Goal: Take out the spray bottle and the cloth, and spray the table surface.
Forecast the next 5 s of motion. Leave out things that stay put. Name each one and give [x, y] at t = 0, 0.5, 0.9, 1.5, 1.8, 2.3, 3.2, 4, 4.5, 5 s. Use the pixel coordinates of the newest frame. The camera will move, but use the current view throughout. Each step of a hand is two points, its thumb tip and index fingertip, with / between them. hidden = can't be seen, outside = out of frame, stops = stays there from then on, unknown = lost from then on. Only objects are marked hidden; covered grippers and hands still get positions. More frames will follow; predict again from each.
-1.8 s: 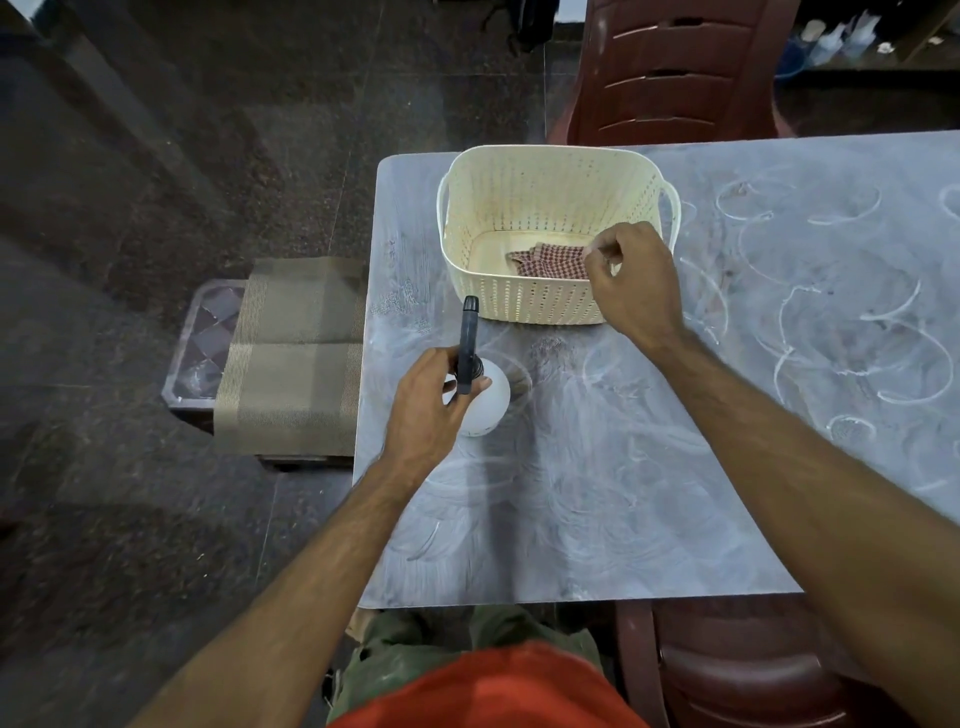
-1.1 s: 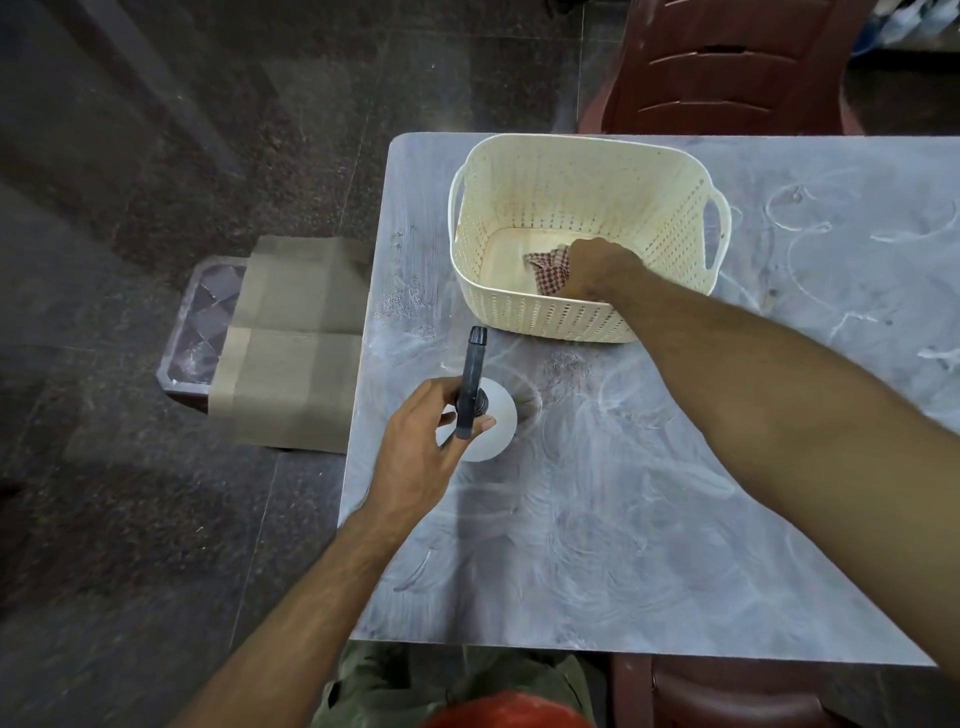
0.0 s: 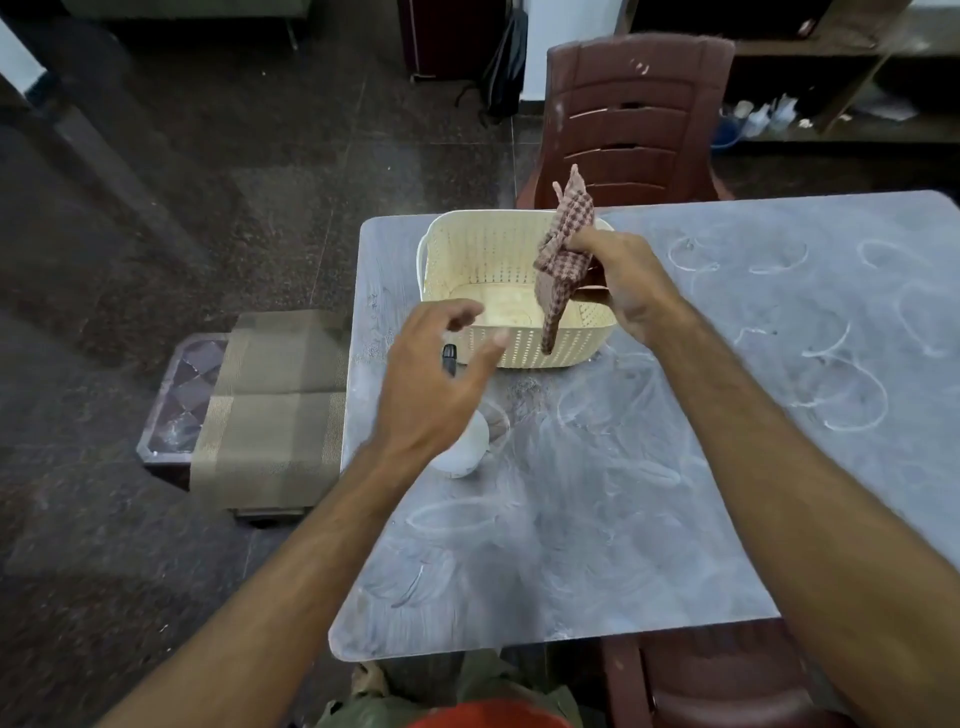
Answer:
white spray bottle with black nozzle: [463, 438] [463, 438] [463, 438] [463, 438] [452, 438] [429, 490] outside outside outside [371, 631]
red and white checkered cloth: [562, 258] [547, 409] [527, 513] [576, 529] [585, 519] [593, 507] [549, 617] [551, 648] [628, 614] [654, 562]
left hand: [502, 330]/[482, 308] [537, 372]/[539, 379] [559, 455]/[559, 464] [455, 458]/[428, 413] [482, 419]/[447, 360] [454, 395]/[439, 406] [335, 651]/[326, 676] [339, 709]/[327, 725] [473, 650]/[439, 678] [432, 515]/[424, 532]
right hand: [563, 244]/[552, 257] [565, 401]/[560, 385] [527, 475]/[543, 431] [592, 498]/[584, 495] [596, 489]/[588, 485] [597, 485]/[591, 478] [555, 578]/[547, 575] [557, 605]/[549, 603] [635, 577]/[630, 571] [661, 531]/[656, 525]

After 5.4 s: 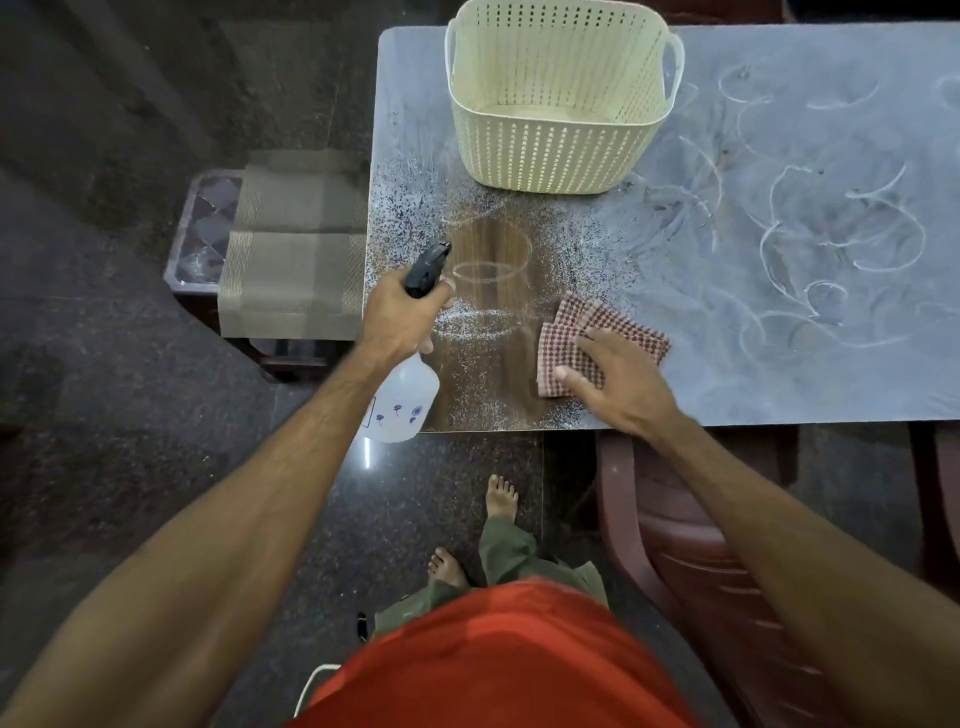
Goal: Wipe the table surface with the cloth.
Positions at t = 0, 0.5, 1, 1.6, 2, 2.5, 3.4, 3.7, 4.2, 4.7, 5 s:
white spray bottle with black nozzle: [405, 380] [399, 384] [378, 383] [313, 427] [287, 436] [280, 412] [299, 364] [306, 354] [328, 340] [365, 337] [383, 336]
red and white checkered cloth: [594, 345] [579, 299] [572, 315] [514, 315] [448, 384] [392, 377] [430, 235] [414, 284] [406, 276] [485, 283] [511, 359]
left hand: [449, 284]/[442, 301] [431, 281]/[430, 291] [405, 274]/[405, 282] [333, 318]/[336, 324] [297, 324]/[305, 328] [292, 298]/[300, 306] [304, 259]/[311, 266] [314, 252]/[319, 257] [346, 238]/[348, 253] [395, 232]/[397, 247] [418, 231]/[420, 243]
right hand: [561, 370]/[576, 351] [538, 315]/[556, 275] [537, 336]/[554, 295] [476, 335]/[495, 293] [418, 419]/[417, 368] [354, 407]/[362, 358] [393, 248]/[409, 212] [387, 314]/[385, 278] [376, 307]/[374, 269] [443, 308]/[459, 267] [481, 385]/[482, 341]

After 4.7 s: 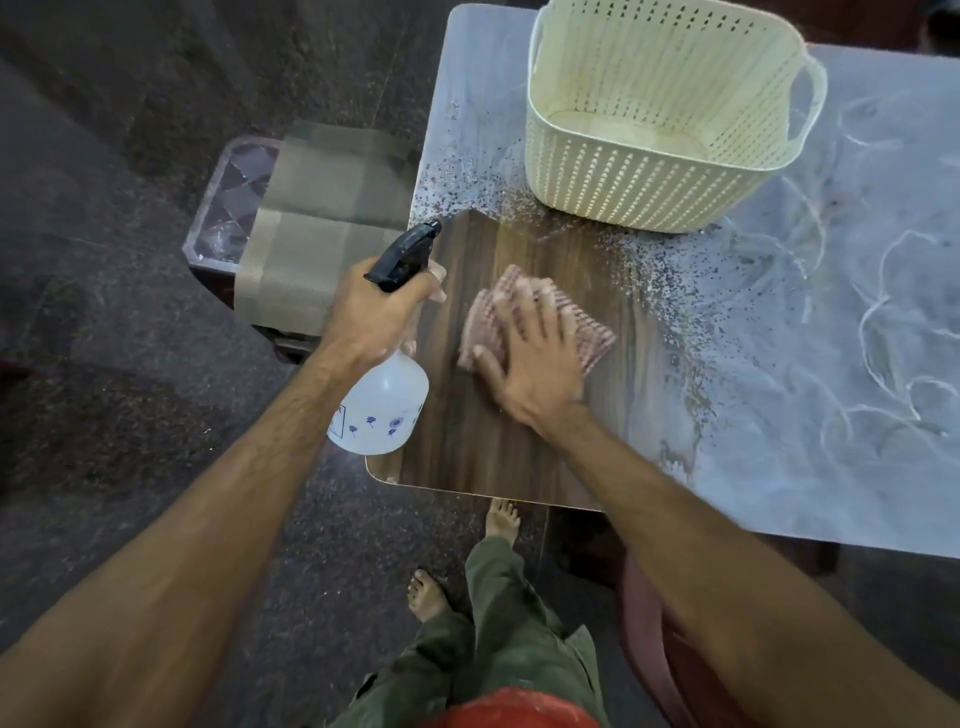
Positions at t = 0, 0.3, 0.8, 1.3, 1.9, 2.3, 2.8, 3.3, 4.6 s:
white spray bottle with black nozzle: [386, 386] [407, 389] [462, 384] [497, 371] [521, 403] [497, 447] [487, 476] [533, 455] [616, 402]
red and white checkered cloth: [531, 323] [549, 417] [592, 386] [632, 296] [649, 362] [727, 431] [637, 463] [676, 450] [823, 425]
left hand: [439, 268]/[439, 279] [468, 271]/[467, 280] [534, 276]/[527, 282] [572, 266]/[560, 275] [598, 305]/[592, 309] [583, 346]/[573, 352] [583, 373]/[570, 377] [636, 365]/[622, 367] [732, 338]/[719, 344]
right hand: [480, 346]/[503, 298] [510, 443]/[518, 389] [550, 408]/[563, 362] [582, 306]/[606, 268] [598, 374]/[624, 330] [681, 431]/[715, 395] [587, 478]/[612, 428] [623, 460]/[651, 413] [776, 408]/[815, 388]

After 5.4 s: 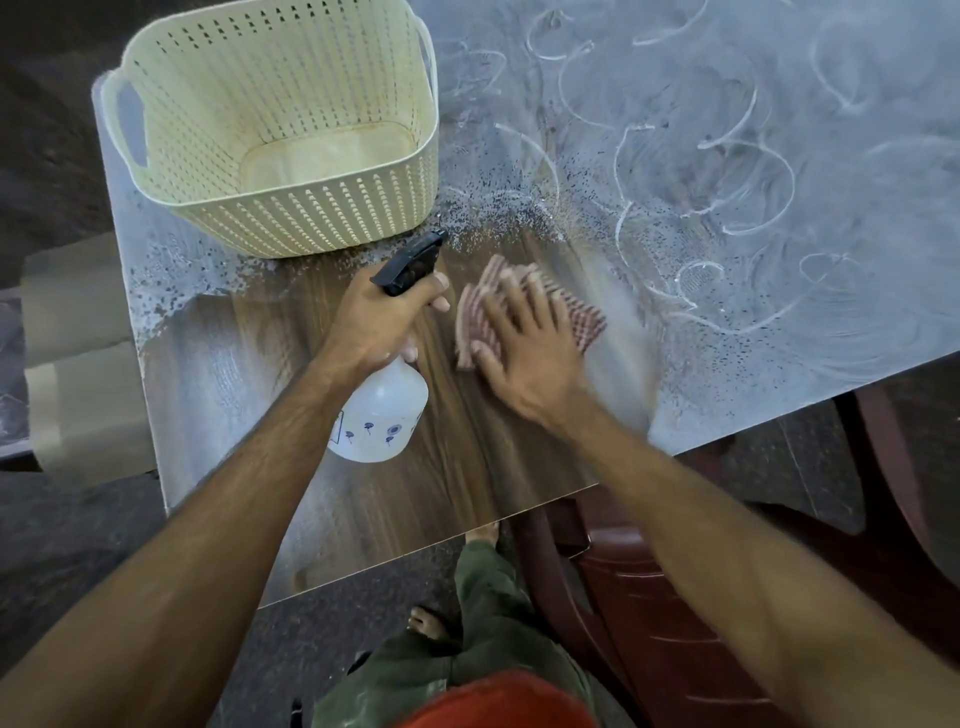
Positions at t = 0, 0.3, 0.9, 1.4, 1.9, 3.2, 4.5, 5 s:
white spray bottle with black nozzle: [386, 395] [371, 385] [390, 385] [430, 417] [462, 473] [544, 395] [494, 340] [484, 338]
red and white checkered cloth: [523, 312] [569, 283] [557, 299] [557, 389] [559, 399] [621, 386] [633, 308] [685, 228]
left hand: [440, 277]/[441, 291] [424, 266]/[428, 279] [445, 270]/[447, 285] [501, 300]/[493, 320] [550, 368]/[533, 379] [667, 316]/[639, 334] [581, 219]/[574, 243] [554, 219]/[553, 243]
right hand: [478, 343]/[493, 293] [527, 299]/[543, 255] [518, 326]/[525, 281] [516, 420]/[525, 366] [508, 423]/[535, 372] [562, 393]/[593, 349] [584, 317]/[612, 278] [641, 220]/[678, 192]

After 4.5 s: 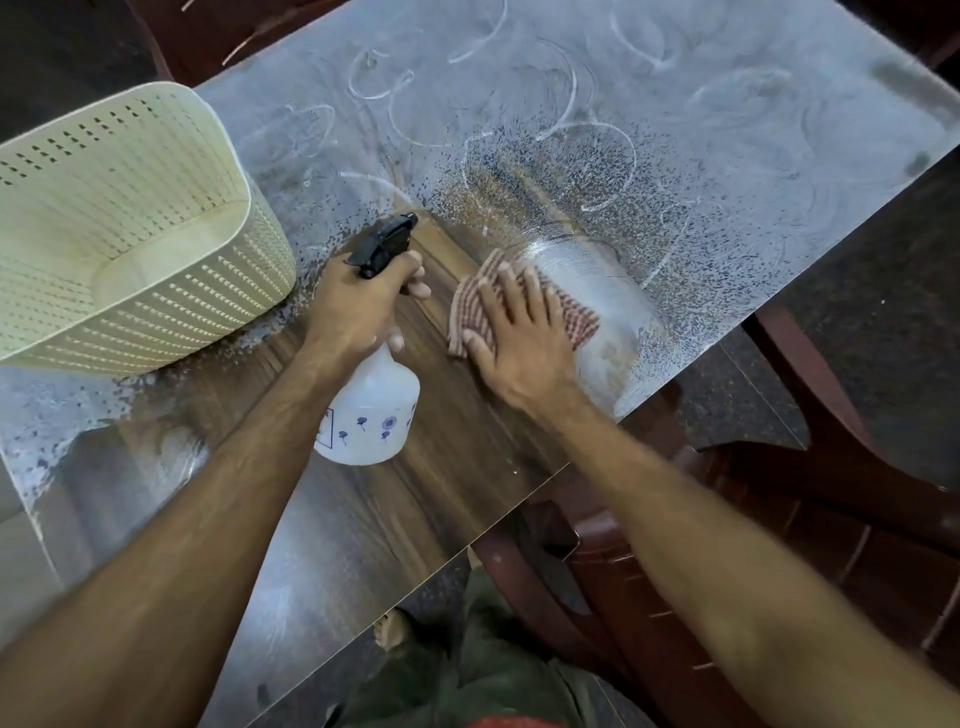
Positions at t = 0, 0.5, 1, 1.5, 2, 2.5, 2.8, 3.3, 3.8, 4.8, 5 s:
white spray bottle with black nozzle: [372, 390] [364, 391] [355, 370] [392, 365] [428, 395] [445, 422] [455, 419] [452, 416] [445, 452] outside outside
red and white checkered cloth: [518, 309] [545, 219] [548, 191] [570, 235] [576, 315] [586, 340] [685, 291] [621, 346] [681, 272] [766, 447] [837, 511]
left hand: [414, 250]/[420, 273] [394, 256]/[404, 277] [389, 242]/[397, 262] [428, 237]/[436, 257] [473, 271]/[480, 286] [502, 296]/[504, 316] [516, 295]/[518, 312] [513, 287]/[516, 305] [500, 320]/[502, 338] [598, 606]/[583, 612] [688, 667]/[665, 659]
right hand: [473, 334]/[491, 287] [500, 224]/[529, 188] [503, 196]/[525, 158] [529, 252]/[542, 212] [538, 338]/[545, 296] [543, 365]/[556, 318] [641, 295]/[666, 259] [573, 365]/[590, 320] [645, 266]/[667, 236] [812, 383]/[762, 412] [891, 444]/[817, 464]

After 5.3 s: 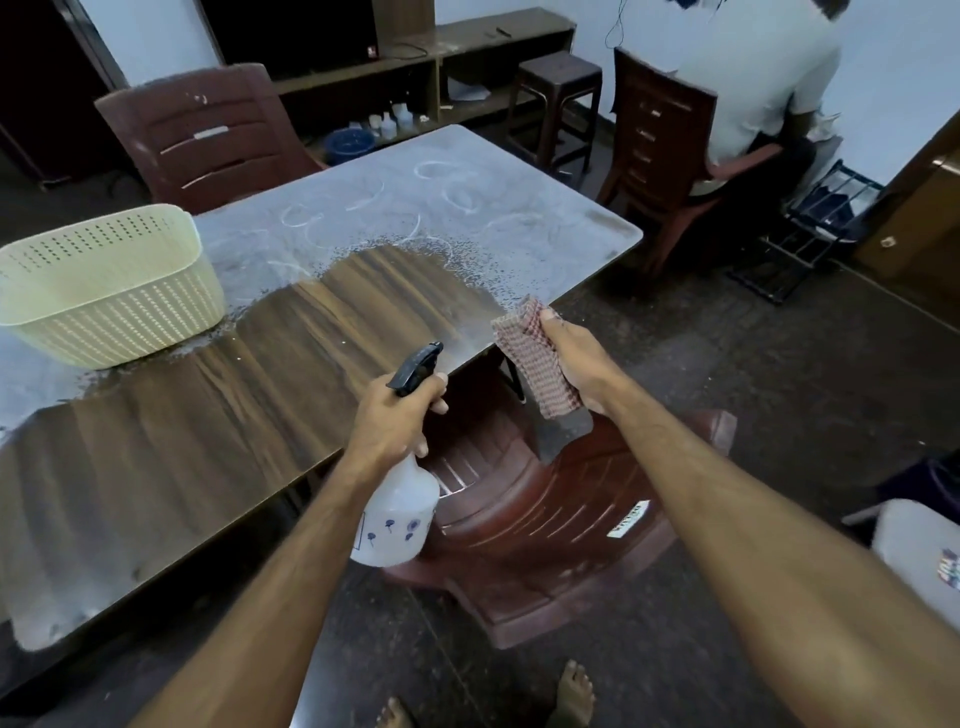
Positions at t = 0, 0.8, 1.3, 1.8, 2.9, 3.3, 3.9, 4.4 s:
white spray bottle with black nozzle: [399, 492] [584, 426] [600, 353] [628, 326] [567, 269] [574, 255] [629, 265] [640, 260]
red and white checkered cloth: [537, 357] [669, 320] [645, 273] [627, 242] [552, 203] [524, 184] [513, 185] [514, 188]
left hand: [442, 374]/[441, 394] [595, 317]/[586, 331] [586, 270]/[584, 286] [589, 254]/[592, 268] [525, 214]/[530, 238] [518, 215]/[529, 231] [567, 245]/[583, 254] [578, 232]/[579, 255]
right hand: [541, 313]/[519, 330] [673, 277]/[649, 301] [639, 238]/[620, 257] [618, 210]/[608, 234] [539, 176]/[535, 199] [507, 162]/[508, 180] [494, 167]/[501, 184] [497, 171]/[503, 186]

